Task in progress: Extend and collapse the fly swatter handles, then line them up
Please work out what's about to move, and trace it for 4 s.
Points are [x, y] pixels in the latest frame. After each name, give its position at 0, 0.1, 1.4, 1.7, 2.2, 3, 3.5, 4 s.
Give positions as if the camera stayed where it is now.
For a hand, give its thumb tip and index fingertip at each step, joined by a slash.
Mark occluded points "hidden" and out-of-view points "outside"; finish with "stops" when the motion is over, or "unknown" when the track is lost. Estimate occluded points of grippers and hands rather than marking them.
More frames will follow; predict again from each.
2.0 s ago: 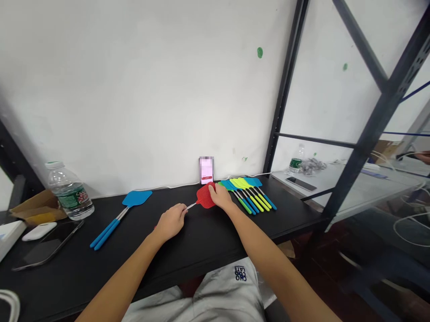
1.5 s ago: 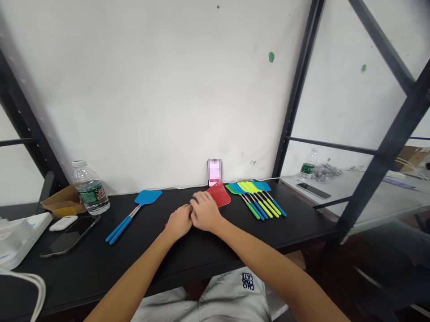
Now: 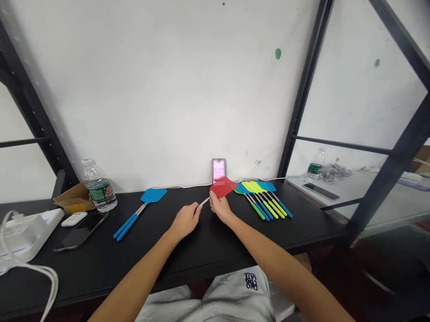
red fly swatter: [211, 196] [211, 196] [222, 190] [224, 190] [221, 192] [222, 191] [221, 190] [214, 190]
left hand: [202, 207]/[198, 215] [202, 207]/[198, 216] [197, 207]/[192, 211] [195, 206]/[190, 211] [188, 205]/[183, 212] [190, 206]/[185, 213] [191, 207]/[187, 214] [192, 207]/[189, 213]

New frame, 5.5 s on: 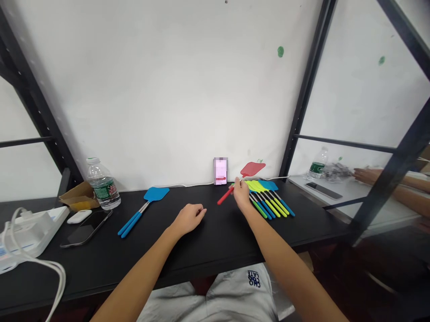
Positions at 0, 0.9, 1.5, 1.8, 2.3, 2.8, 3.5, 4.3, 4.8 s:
red fly swatter: [241, 181] [271, 187] [276, 190] [277, 191] [273, 187] stops
right hand: [239, 178]/[238, 185] [272, 193]/[273, 193] [281, 196]/[283, 196] [280, 194]/[283, 195] [279, 187]/[281, 189] [263, 178]/[262, 179] [259, 179]/[259, 180] [261, 178]/[261, 181] [261, 173]/[259, 174]

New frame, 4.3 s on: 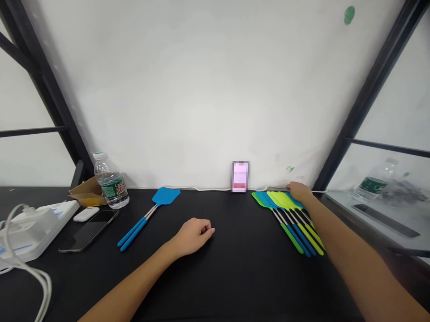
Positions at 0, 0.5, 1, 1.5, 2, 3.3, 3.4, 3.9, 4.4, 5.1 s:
short black cable: hidden hidden hidden [212, 228] [217, 231] [215, 233] [217, 231] [221, 233] [218, 229] hidden
left hand: [215, 229]/[206, 238] [214, 229]/[205, 238] [213, 231]/[205, 238] [211, 229]/[209, 235] [210, 227]/[204, 236] [207, 231]/[204, 234] [209, 229]/[206, 233] [213, 228]/[210, 232] [201, 220]/[200, 225] [169, 209]/[164, 207]
right hand: [290, 190]/[289, 193] [293, 185]/[289, 185] [289, 188]/[287, 189] [217, 219]/[217, 222] [288, 204]/[288, 203] [293, 189]/[288, 188] [280, 190]/[275, 191] [222, 214]/[222, 232] [232, 217]/[234, 225] [285, 205]/[287, 206]

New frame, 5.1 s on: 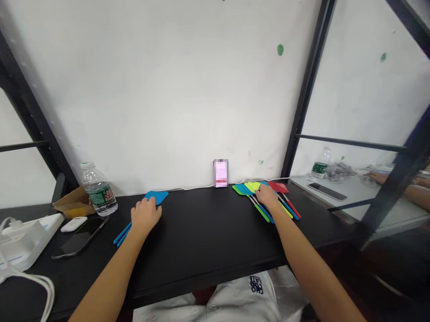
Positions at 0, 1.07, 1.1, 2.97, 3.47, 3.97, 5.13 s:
blue fly swatter handle: [124, 238] [126, 236] [126, 236] [196, 216] [178, 226] [187, 219] [197, 215]
blue fly swatter head: [158, 196] [167, 198] [167, 198] [221, 192] [237, 186] [215, 200] [211, 201]
telescopic metal swatter rod: hidden hidden hidden [208, 204] [191, 200] [199, 206] [211, 202]
left hand: [160, 206]/[155, 206] [152, 216]/[150, 213] [152, 216]/[151, 213] [206, 207]/[206, 214] [193, 202]/[192, 210] [201, 209]/[198, 216] [206, 210]/[203, 219]
right hand: [257, 190]/[259, 191] [278, 192]/[280, 195] [270, 191]/[270, 195] [205, 199]/[211, 204] [223, 190]/[228, 196] [217, 199]/[224, 207] unknown

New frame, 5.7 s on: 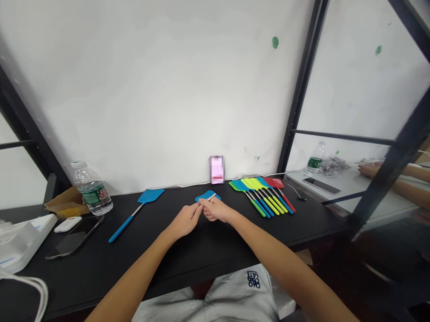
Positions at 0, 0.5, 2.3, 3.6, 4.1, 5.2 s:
blue fly swatter handle: [191, 216] [191, 216] [197, 213] [210, 214] stops
telescopic metal swatter rod: [208, 199] [208, 200] [207, 194] [221, 194] stops
left hand: [204, 207]/[202, 217] [205, 206]/[195, 219] [205, 203]/[207, 205] [219, 207]/[216, 213] [217, 202]/[212, 215] [220, 201]/[214, 214]
right hand: [198, 199]/[208, 207] [199, 200]/[209, 207] [211, 186]/[207, 190] [228, 174]/[226, 187] stops

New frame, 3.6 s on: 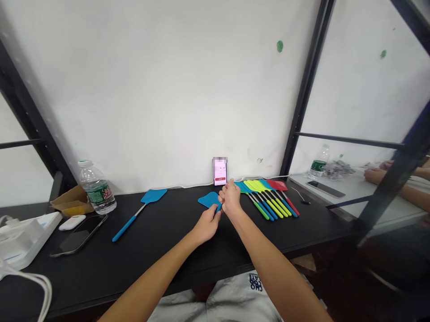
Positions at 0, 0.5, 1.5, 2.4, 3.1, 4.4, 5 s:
blue fly swatter handle: [214, 216] [213, 215] [214, 214] [206, 220] [196, 208] [194, 206] [193, 206]
telescopic metal swatter rod: [225, 196] [223, 196] [225, 195] [235, 200] [202, 209] [199, 208] [199, 207]
left hand: [222, 209]/[219, 215] [221, 204]/[216, 217] [224, 202]/[217, 216] [216, 207]/[207, 223] [210, 205]/[204, 214] [206, 201]/[200, 212] [204, 200]/[199, 211]
right hand: [231, 176]/[230, 189] [231, 176]/[229, 188] [233, 174]/[231, 188] [257, 171]/[255, 183] [210, 187]/[210, 196] [219, 183]/[218, 193] [208, 195]/[213, 192]

